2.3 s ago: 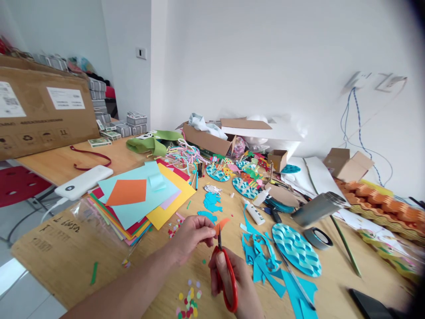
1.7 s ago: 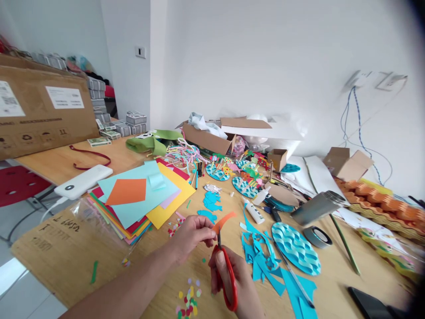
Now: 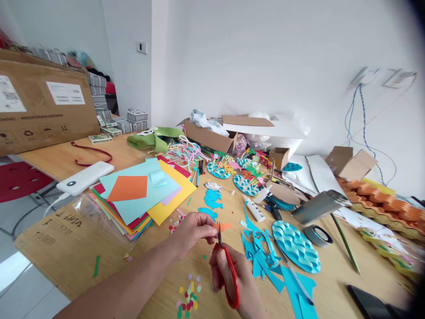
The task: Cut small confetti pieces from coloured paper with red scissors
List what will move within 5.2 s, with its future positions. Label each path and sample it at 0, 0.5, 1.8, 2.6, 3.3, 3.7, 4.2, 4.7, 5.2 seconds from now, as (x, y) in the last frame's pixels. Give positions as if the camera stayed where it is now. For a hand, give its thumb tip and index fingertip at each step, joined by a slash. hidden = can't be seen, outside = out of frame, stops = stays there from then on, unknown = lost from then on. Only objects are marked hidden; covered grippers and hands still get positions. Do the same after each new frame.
orange paper strip: (224, 227) (227, 230) (228, 232) (227, 232) (227, 233) (229, 236) (233, 239) stops

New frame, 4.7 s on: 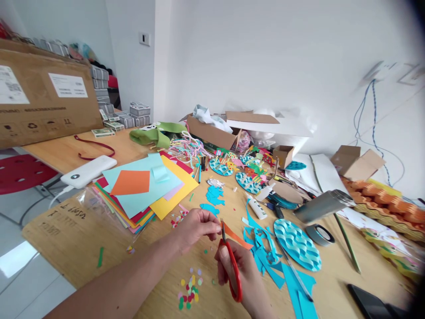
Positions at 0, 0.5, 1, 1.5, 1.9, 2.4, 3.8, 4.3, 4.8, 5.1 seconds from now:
orange paper strip: (235, 237) (235, 238) (235, 234) (235, 240) (235, 241) (236, 239) (219, 232) (219, 239) (217, 235) (218, 233)

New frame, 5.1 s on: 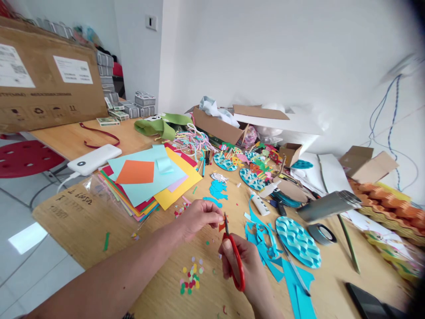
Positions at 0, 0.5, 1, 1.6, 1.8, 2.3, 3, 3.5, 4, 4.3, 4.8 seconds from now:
red-handled scissors: (232, 250) (233, 250) (233, 251) (232, 251) (231, 252) (233, 252) (234, 254) (251, 247) (253, 244) (249, 243) (245, 242)
left hand: (223, 219)/(222, 219) (225, 219)/(222, 219) (223, 218)/(221, 219) (226, 220)/(222, 220) (225, 220)/(223, 220) (225, 223)/(223, 223) (226, 224)/(221, 224) (227, 222)/(222, 222) (227, 226)/(226, 227) (227, 230)/(227, 230) (226, 229)/(227, 231)
right hand: (220, 238)/(223, 256) (221, 237)/(223, 255) (222, 237)/(222, 257) (221, 236)/(222, 257) (220, 235)/(222, 256) (224, 235)/(221, 256) (224, 238)/(225, 260) (233, 233)/(237, 247) (233, 231)/(239, 230) (232, 231)/(235, 231) (231, 231)/(236, 233)

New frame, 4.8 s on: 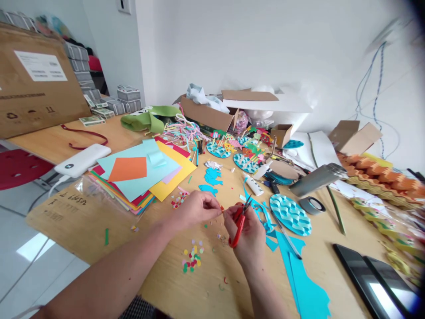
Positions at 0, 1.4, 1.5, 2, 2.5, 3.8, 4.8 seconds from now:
red-handled scissors: (240, 220) (242, 217) (243, 218) (249, 217) (247, 217) (238, 222) (227, 228)
orange paper strip: (222, 210) (213, 217) (214, 220) (211, 223) (215, 219) (219, 223) (218, 225)
left hand: (222, 211)/(222, 213) (223, 209)/(221, 205) (224, 212)/(222, 209) (226, 210)/(221, 209) (228, 210)/(223, 210) (221, 199)/(217, 202) (223, 201)/(218, 203)
right hand: (226, 212)/(231, 213) (226, 210)/(230, 207) (226, 210)/(231, 209) (234, 207)/(237, 210) (231, 209)/(235, 212) (219, 215)/(225, 216) (215, 214)/(212, 229)

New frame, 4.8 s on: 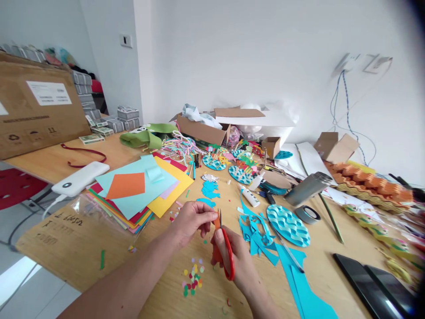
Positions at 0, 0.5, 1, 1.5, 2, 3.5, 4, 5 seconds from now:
orange paper strip: (216, 239) (216, 240) (215, 240) (215, 239) (214, 237) (214, 236) (212, 236) (205, 231)
right hand: (213, 228)/(211, 245) (211, 228)/(213, 245) (211, 232)/(217, 249) stops

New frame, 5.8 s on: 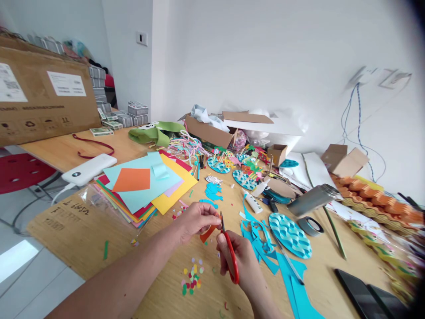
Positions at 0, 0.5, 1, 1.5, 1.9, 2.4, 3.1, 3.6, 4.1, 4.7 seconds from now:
orange paper strip: (209, 232) (208, 232) (208, 227) (202, 232) (202, 226) (217, 217) (216, 219) (217, 218) (217, 218) (208, 220)
left hand: (221, 220)/(219, 220) (220, 221)/(219, 221) (220, 220)/(219, 220) (221, 222)/(220, 221) (218, 220)/(218, 222) (216, 219)/(215, 221) (216, 221)/(214, 222) (216, 222)/(215, 223) (216, 221)/(215, 223) (219, 211)/(218, 206)

